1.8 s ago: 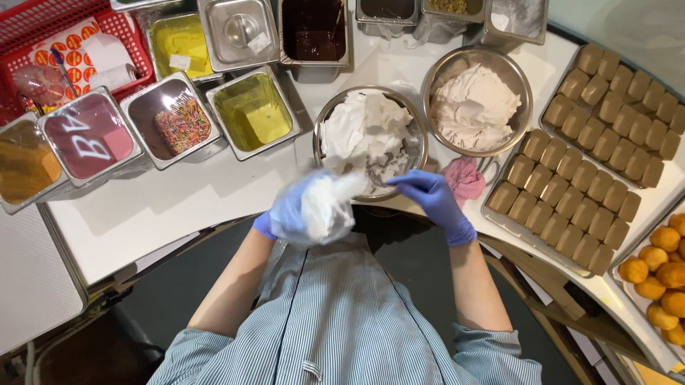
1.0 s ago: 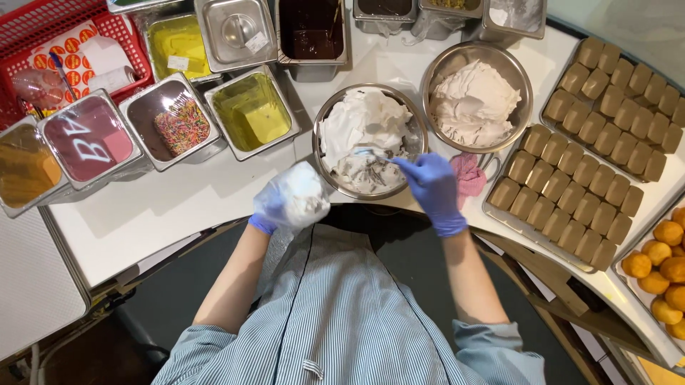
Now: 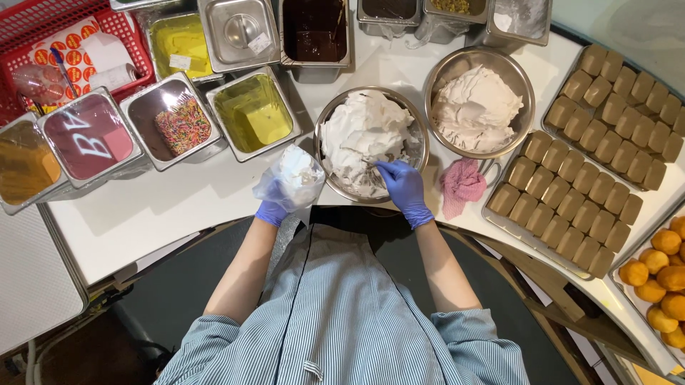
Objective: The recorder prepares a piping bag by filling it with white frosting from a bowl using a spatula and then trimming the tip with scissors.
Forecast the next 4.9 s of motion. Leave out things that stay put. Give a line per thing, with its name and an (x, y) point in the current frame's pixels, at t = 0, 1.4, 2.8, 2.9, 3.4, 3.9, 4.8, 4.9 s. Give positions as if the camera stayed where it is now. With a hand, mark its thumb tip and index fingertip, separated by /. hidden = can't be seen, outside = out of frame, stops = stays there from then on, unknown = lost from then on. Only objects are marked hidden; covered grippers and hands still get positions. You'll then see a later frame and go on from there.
clear piping bag with white frosting: (293, 178) (323, 179) (309, 223) (310, 228) (279, 199) (293, 182) (320, 184) (323, 183)
metal spoon spatula: (371, 164) (354, 188) (357, 210) (359, 211) (391, 167) (374, 157) (352, 181) (365, 182)
left hand: (282, 159)/(302, 152) (339, 202)/(308, 141) (339, 219)/(337, 190) (339, 221)/(339, 193) (316, 194)/(307, 178) (305, 180)/(307, 161) (321, 188)/(322, 148) (314, 170)/(332, 151)
right hand: (380, 168)/(378, 161) (381, 213)/(377, 196) (400, 225)/(393, 211) (400, 225)/(393, 211) (412, 183)/(409, 173) (390, 167)/(383, 159) (385, 207)/(376, 190) (390, 208)/(385, 192)

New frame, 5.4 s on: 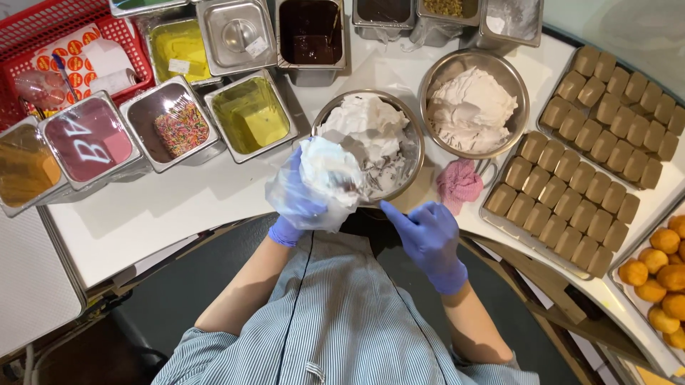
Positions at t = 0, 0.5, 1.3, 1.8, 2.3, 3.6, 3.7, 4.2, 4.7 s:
clear piping bag with white frosting: (320, 182) (317, 186) (289, 184) (295, 181) (296, 190) (321, 171) (317, 181) (305, 212) (283, 200)
metal spoon spatula: (362, 194) (378, 186) (360, 164) (362, 164) (379, 173) (355, 193) (360, 200) (368, 197) (385, 148)
left hand: (304, 154)/(335, 148) (287, 142)/(316, 126) (305, 186)/(300, 163) (294, 176)/(301, 160) (303, 186)/(303, 164) (340, 187)/(308, 139) (334, 186)/(313, 142) (302, 185)/(290, 149) (274, 219)/(272, 191)
right hand: (400, 224)/(387, 203) (404, 219)/(396, 205) (380, 173)/(371, 162) (368, 167)/(364, 162) (388, 179)/(384, 178) (399, 226)/(382, 206) (401, 225)/(387, 209) (396, 212)/(393, 198) (406, 173)/(400, 159)

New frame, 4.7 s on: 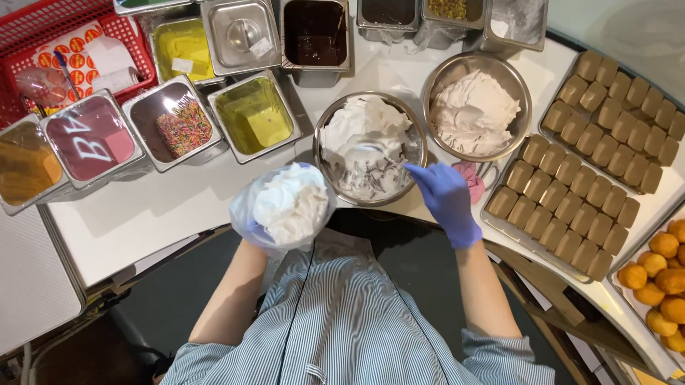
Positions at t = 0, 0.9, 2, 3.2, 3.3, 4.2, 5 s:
clear piping bag with white frosting: (286, 206) (286, 193) (302, 176) (314, 178) (323, 178) (300, 181) (282, 180)
metal spoon spatula: (390, 157) (391, 178) (414, 138) (403, 135) (394, 145) (405, 143) (395, 164)
left hand: (277, 225)/(275, 196) (282, 173)/(294, 159) (352, 191)/(331, 144) (344, 207)/(312, 143) (346, 209)/(313, 143) (280, 158)/(307, 136) (301, 179)/(268, 149)
right hand: (411, 182)/(405, 169) (405, 179)/(403, 176) (437, 182)/(438, 173) (420, 161)/(418, 149) (420, 169)/(417, 152) (426, 165)/(423, 153) (411, 168)/(407, 168)

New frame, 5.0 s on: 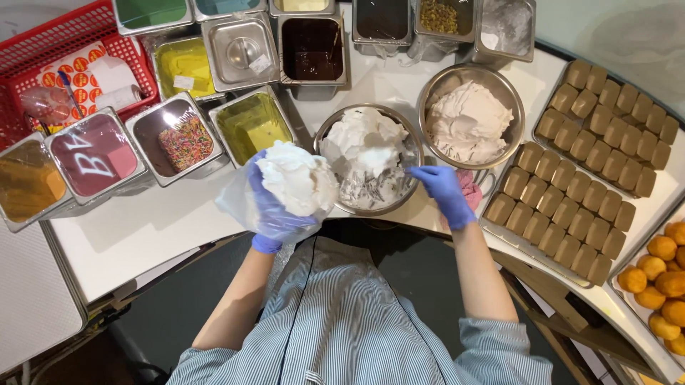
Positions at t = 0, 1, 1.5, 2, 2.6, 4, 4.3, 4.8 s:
clear piping bag with white frosting: (287, 187) (297, 170) (283, 174) (293, 181) (289, 192) (374, 226) (368, 243) (373, 246)
metal spoon spatula: (397, 168) (409, 140) (408, 154) (416, 152) stops
pink cloth: (469, 189) (469, 189) (469, 189) (462, 182) (455, 199) stops
left hand: (305, 185)/(272, 157) (341, 194)/(295, 149) (297, 236)/(262, 187) (268, 236)/(246, 183) (257, 259)/(243, 204) (341, 222)/(356, 197) (348, 225)/(358, 209) (351, 226)/(359, 221)
right hand: (413, 171)/(409, 171) (432, 179)/(431, 171) (425, 148)/(438, 146) (450, 186)/(451, 189) (431, 142)/(432, 141) (425, 223)/(409, 207) (414, 236)/(401, 222) (415, 251)/(402, 239)

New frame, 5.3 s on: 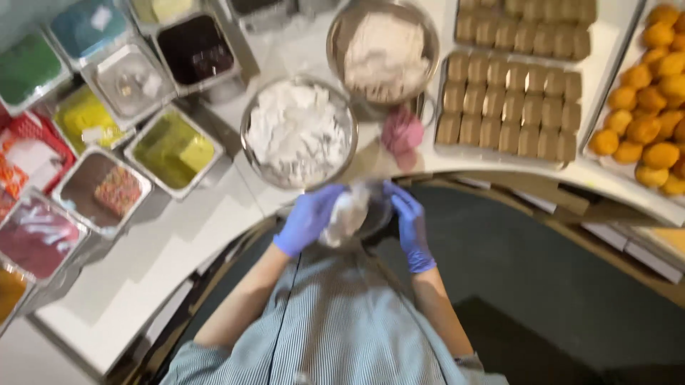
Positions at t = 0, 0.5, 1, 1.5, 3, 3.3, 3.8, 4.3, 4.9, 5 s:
clear piping bag with white frosting: (352, 213) (353, 206) (391, 233) (436, 202) (407, 218) (418, 219) (446, 224) (393, 218) (415, 226) (420, 227)
left hand: (334, 190)/(341, 181) (334, 180)/(340, 173) (369, 230)/(382, 212) (378, 188)/(391, 185) (363, 202)/(363, 195) (387, 205)/(381, 202) (401, 202)/(406, 194) (345, 204)/(349, 198) (406, 252)/(424, 204) (422, 240)/(432, 214)
right hand: (397, 194)/(387, 183) (381, 196)/(373, 186) (443, 204)/(431, 200) (474, 191)/(462, 182) (463, 221)/(450, 215) (462, 223)/(450, 216) (516, 242)/(502, 232) (450, 232)/(443, 223) (436, 224)/(431, 214) (439, 223)/(435, 211)

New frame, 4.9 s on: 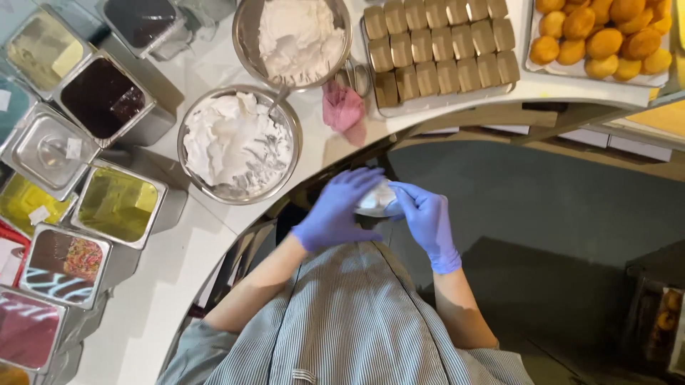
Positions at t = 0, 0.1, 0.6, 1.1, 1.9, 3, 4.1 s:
clear piping bag with white frosting: (378, 200) (382, 199) (399, 195) (401, 185) (399, 183) (442, 214) (444, 204)
pink cloth: (344, 109) (344, 109) (344, 109) (344, 109) (344, 109) (329, 115) (340, 108)
left hand: (377, 229)/(378, 176) (389, 212)/(390, 183) (393, 185)/(395, 173) (368, 203)/(370, 161) (340, 175)/(327, 134) (332, 122)/(326, 125) (323, 62)/(347, 71)
right hand: (397, 191)/(391, 184) (397, 190)/(392, 179) (412, 184)/(405, 181) (436, 175)/(429, 168) (438, 176)/(434, 171) (488, 217)/(490, 210) (489, 204)/(487, 199)

